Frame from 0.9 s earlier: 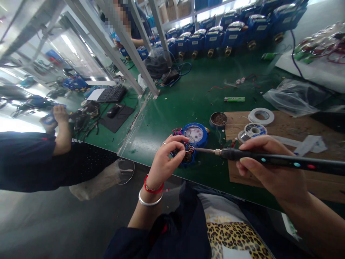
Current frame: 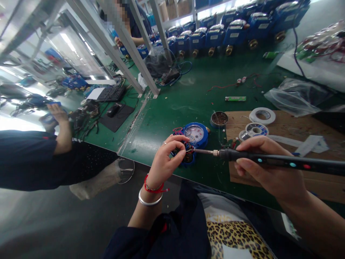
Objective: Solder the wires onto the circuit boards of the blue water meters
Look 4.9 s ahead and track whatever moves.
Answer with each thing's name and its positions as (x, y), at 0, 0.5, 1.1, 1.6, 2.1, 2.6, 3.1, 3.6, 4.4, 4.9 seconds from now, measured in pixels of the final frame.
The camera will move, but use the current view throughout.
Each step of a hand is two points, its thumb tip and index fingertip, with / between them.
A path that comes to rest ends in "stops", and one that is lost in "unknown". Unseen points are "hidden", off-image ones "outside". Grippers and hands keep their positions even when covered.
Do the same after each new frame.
black soldering iron: (262, 158) (266, 159) (271, 156) (254, 157) (250, 151) (247, 149) (257, 152) (261, 154) (265, 160) (257, 171)
circuit board with display and wires: (182, 147) (182, 148) (182, 148) (182, 148) (183, 147) (177, 144) (178, 140) (181, 139) (182, 143) (181, 145)
left hand: (185, 150)/(186, 155) (184, 150)/(185, 155) (185, 151)/(185, 155) (187, 154)/(187, 157) (189, 157)/(190, 159) (181, 149)/(184, 152) (180, 143)/(183, 146) (179, 139)/(181, 142) (185, 148)/(187, 151) (185, 151)/(186, 153)
right hand: (235, 160)/(239, 152) (239, 159)/(242, 152) (249, 156)/(254, 148) (232, 155)/(231, 145) (231, 150)/(231, 140) (228, 148)/(227, 137) (235, 151)/(236, 140) (238, 151)/(239, 141) (250, 161)/(247, 148) (237, 169)/(236, 160)

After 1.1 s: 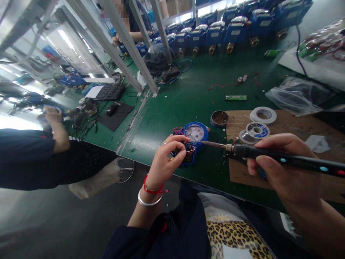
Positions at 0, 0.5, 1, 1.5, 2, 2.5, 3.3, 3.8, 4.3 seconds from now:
black soldering iron: (275, 157) (257, 158) (253, 152) (250, 150) (260, 152) (264, 154) (269, 160) (260, 172) (263, 174)
circuit board with display and wires: (182, 147) (182, 148) (183, 147) (177, 144) (178, 140) (181, 139) (182, 143) stops
left hand: (186, 151)/(186, 155) (187, 154)/(188, 157) (189, 157)/(191, 160) (181, 149)/(184, 152) (181, 143)/(183, 146) (180, 139)/(181, 142) (186, 148)/(187, 151) stops
right hand: (251, 157)/(257, 148) (233, 156)/(233, 146) (232, 150)/(233, 140) (229, 148)/(229, 137) (237, 151)/(238, 140) (240, 151)/(242, 141) (253, 161)/(249, 148) (239, 169)/(238, 161) (239, 171)/(238, 163)

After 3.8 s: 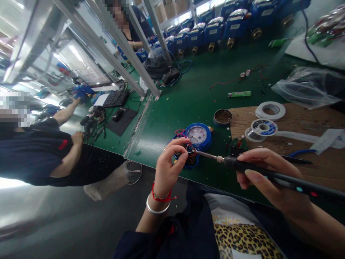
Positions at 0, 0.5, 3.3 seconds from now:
left hand: (187, 153)/(188, 156) (187, 153)/(188, 156) (188, 165)/(188, 157)

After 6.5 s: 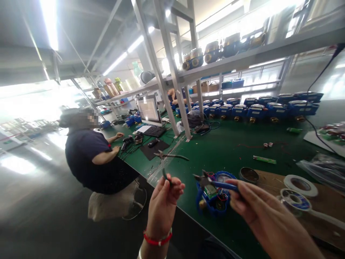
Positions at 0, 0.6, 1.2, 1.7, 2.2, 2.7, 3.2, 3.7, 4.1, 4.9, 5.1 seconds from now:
circuit board with display and wires: (210, 190) (210, 190) (210, 190) (210, 190) (210, 190) (209, 186) (207, 183) stops
blue-handled wire cutters: hidden (148, 166) (161, 160) (163, 159) (166, 157) stops
dark green-handled cutting pliers: (167, 161) (129, 161) (155, 148) (161, 158) (272, 249) (280, 223) (258, 210) (252, 207) (254, 208) (259, 223) (243, 232)
left hand: (170, 181)/(171, 178) (143, 166)/(143, 165) (160, 155)/(157, 154) (164, 165)/(166, 165) outside (224, 206)/(225, 198) (233, 197)/(232, 194) stops

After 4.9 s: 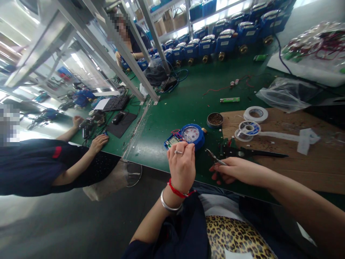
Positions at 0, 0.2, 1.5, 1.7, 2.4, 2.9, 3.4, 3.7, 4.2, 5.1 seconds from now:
circuit board with display and wires: (172, 143) (172, 143) (173, 143) (173, 143) (172, 144) (173, 142) (178, 146) (177, 143) (178, 144) (182, 141)
dark green-handled cutting pliers: (217, 160) (206, 170) (209, 153) (210, 153) (208, 150) (240, 143) (211, 162) (213, 160) stops
left hand: (194, 149)/(194, 145) (193, 148)/(194, 145) (193, 148)/(195, 145) (193, 148)/(195, 145) (193, 147)/(194, 144) (192, 147)/(193, 144) (189, 145)/(185, 140) (180, 139)/(180, 139) (182, 144)/(184, 143) (187, 141)/(189, 144)
right hand: (212, 167)/(211, 175) (209, 166)/(212, 172) (212, 157)/(207, 152) (212, 157)/(207, 154) (217, 151)/(213, 147) (235, 148)/(234, 140) (210, 167)/(208, 154) (211, 164)/(207, 155) (214, 163)/(209, 157) (234, 137)/(227, 128)

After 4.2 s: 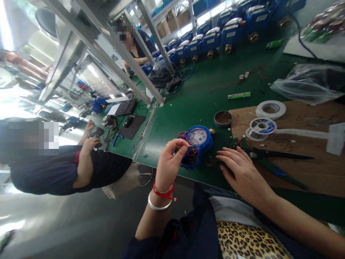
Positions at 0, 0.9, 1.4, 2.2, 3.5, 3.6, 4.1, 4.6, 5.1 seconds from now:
round tin of brown flux: (223, 119) (223, 119) (220, 119) (198, 142) (228, 116) stops
left hand: (186, 146)/(188, 146) (191, 144)/(193, 147) (187, 143)/(189, 145) (189, 144)/(191, 146) (194, 145)/(195, 150) (193, 143)/(194, 147) (189, 145)/(192, 146) (187, 150)/(189, 151) (187, 153)/(189, 153)
right hand: (223, 166)/(216, 159) (243, 137)/(235, 128) (220, 127)/(220, 104) (207, 148)/(189, 124) (266, 120)/(260, 112) (251, 135)/(243, 131) (200, 148)/(197, 149) (198, 151)/(191, 150) (204, 153)/(197, 146)

